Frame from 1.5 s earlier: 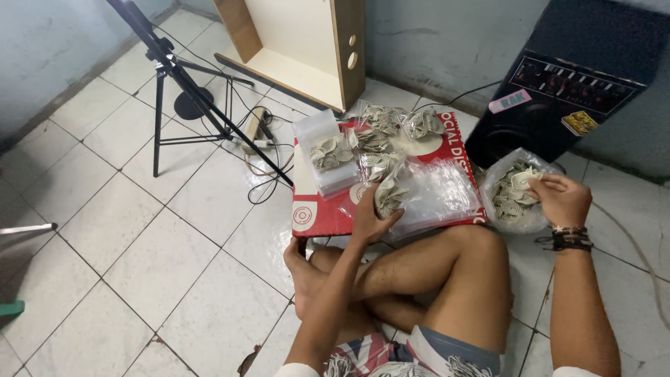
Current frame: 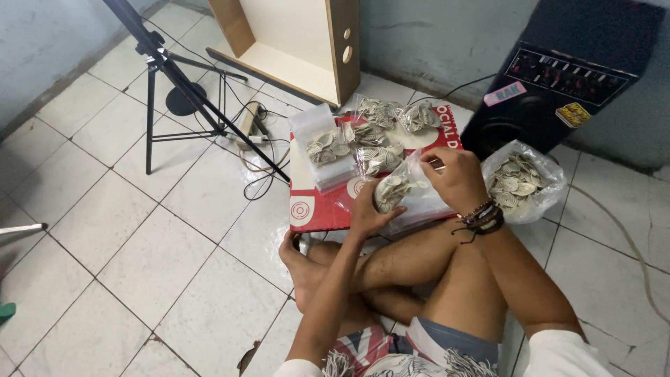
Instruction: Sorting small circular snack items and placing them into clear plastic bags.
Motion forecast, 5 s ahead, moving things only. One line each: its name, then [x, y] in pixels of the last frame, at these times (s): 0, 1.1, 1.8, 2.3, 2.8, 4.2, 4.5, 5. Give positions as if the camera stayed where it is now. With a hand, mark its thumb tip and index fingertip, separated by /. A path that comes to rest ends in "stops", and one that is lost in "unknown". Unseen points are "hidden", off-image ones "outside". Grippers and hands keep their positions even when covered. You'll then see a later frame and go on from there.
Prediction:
right hand: [422, 164]/[422, 162] [391, 182]/[396, 164] [507, 189]/[503, 188] [487, 187]/[488, 200] [489, 191]/[489, 193] [493, 192]/[492, 194] [493, 190]/[493, 198] [485, 186]/[484, 193]

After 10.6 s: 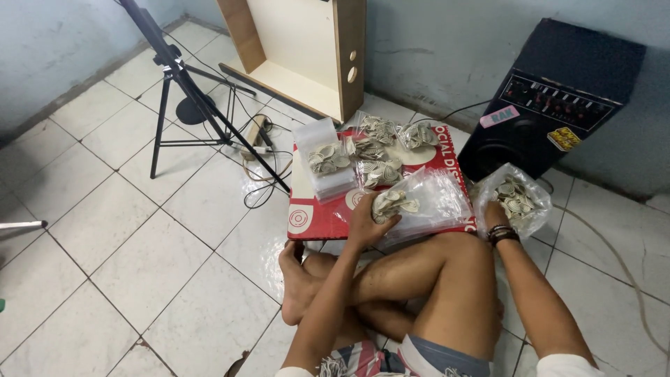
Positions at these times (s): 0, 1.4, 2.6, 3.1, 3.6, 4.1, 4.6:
small clear plastic bag of round snacks: [393, 202] [389, 201] [390, 202] [382, 195] [373, 184] stops
left hand: [401, 219]/[382, 193] [396, 218]/[377, 194] [397, 219]/[380, 193] [388, 209]/[378, 191] [379, 203]/[373, 200] stops
right hand: [486, 205]/[487, 206] [418, 194]/[416, 182] [407, 198]/[405, 194] [491, 189]/[494, 190] [478, 209]/[480, 207] [480, 203]/[482, 203] [473, 206]/[474, 206]

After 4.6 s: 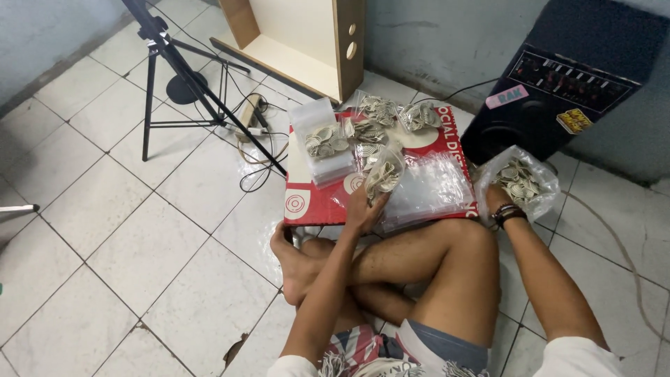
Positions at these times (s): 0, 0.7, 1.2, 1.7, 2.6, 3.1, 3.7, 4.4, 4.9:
right hand: [484, 190]/[485, 190] [487, 197]/[492, 200] [490, 210]/[488, 204] [481, 204]/[482, 202] [491, 213]/[493, 196] [496, 200]/[497, 203] [491, 203]/[494, 202] [493, 203]/[497, 200] [490, 210]/[496, 211]

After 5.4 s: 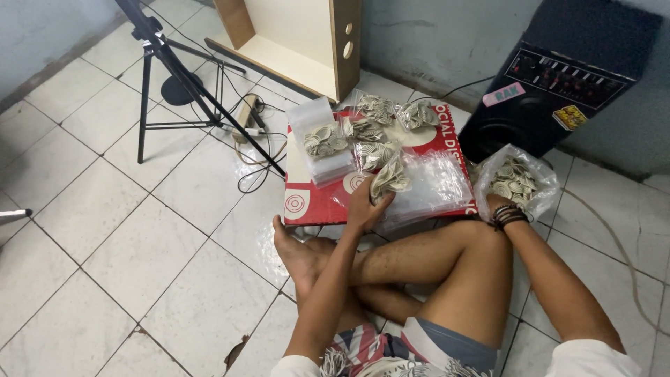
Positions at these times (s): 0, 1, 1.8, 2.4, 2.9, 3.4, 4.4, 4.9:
small clear plastic bag of round snacks: [390, 177] [389, 178] [388, 175] [391, 176] [390, 178] [390, 177] [395, 165] [395, 158]
pinch of round spiral snack chips: hidden hidden [502, 183] [423, 153] [409, 155] hidden hidden hidden
left hand: [397, 196]/[382, 178] [396, 195]/[381, 179] [391, 195]/[380, 178] [397, 194]/[381, 176] [398, 198]/[379, 172] [401, 204]/[378, 171] [399, 197]/[374, 162] [384, 177]/[380, 170]
right hand: [481, 207]/[488, 209] [493, 197]/[494, 201] [501, 184]/[504, 177] [427, 158]/[429, 141] [405, 160]/[405, 147] [405, 161]/[407, 159] [413, 160]/[415, 164] [416, 156]/[422, 159]

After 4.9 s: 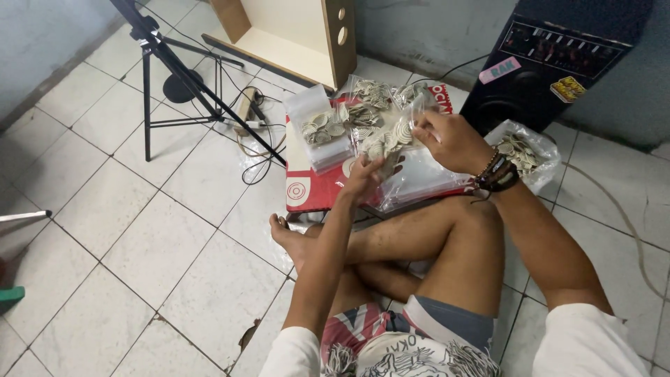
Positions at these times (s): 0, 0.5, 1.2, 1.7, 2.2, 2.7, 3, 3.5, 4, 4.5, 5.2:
small clear plastic bag of round snacks: [395, 136] [393, 130] [389, 133] [385, 132] [381, 138] [395, 154] [402, 161] [397, 158] [394, 154] stops
left hand: [385, 157]/[381, 150] [388, 150]/[376, 141] [390, 155]/[377, 143] [393, 151]/[378, 142] [392, 158]/[362, 127] [411, 175]/[390, 139] [416, 179]/[389, 140] [398, 178]/[384, 147] [397, 177]/[380, 148] stops
right hand: [414, 131]/[421, 134] [421, 130]/[427, 116] [419, 123]/[422, 101] [412, 134]/[414, 116] [412, 143]/[402, 132] [410, 155]/[404, 151] [410, 157]/[407, 154] [505, 127]/[502, 136] [495, 169]/[499, 177] [495, 174]/[500, 170] [486, 175]/[489, 171]

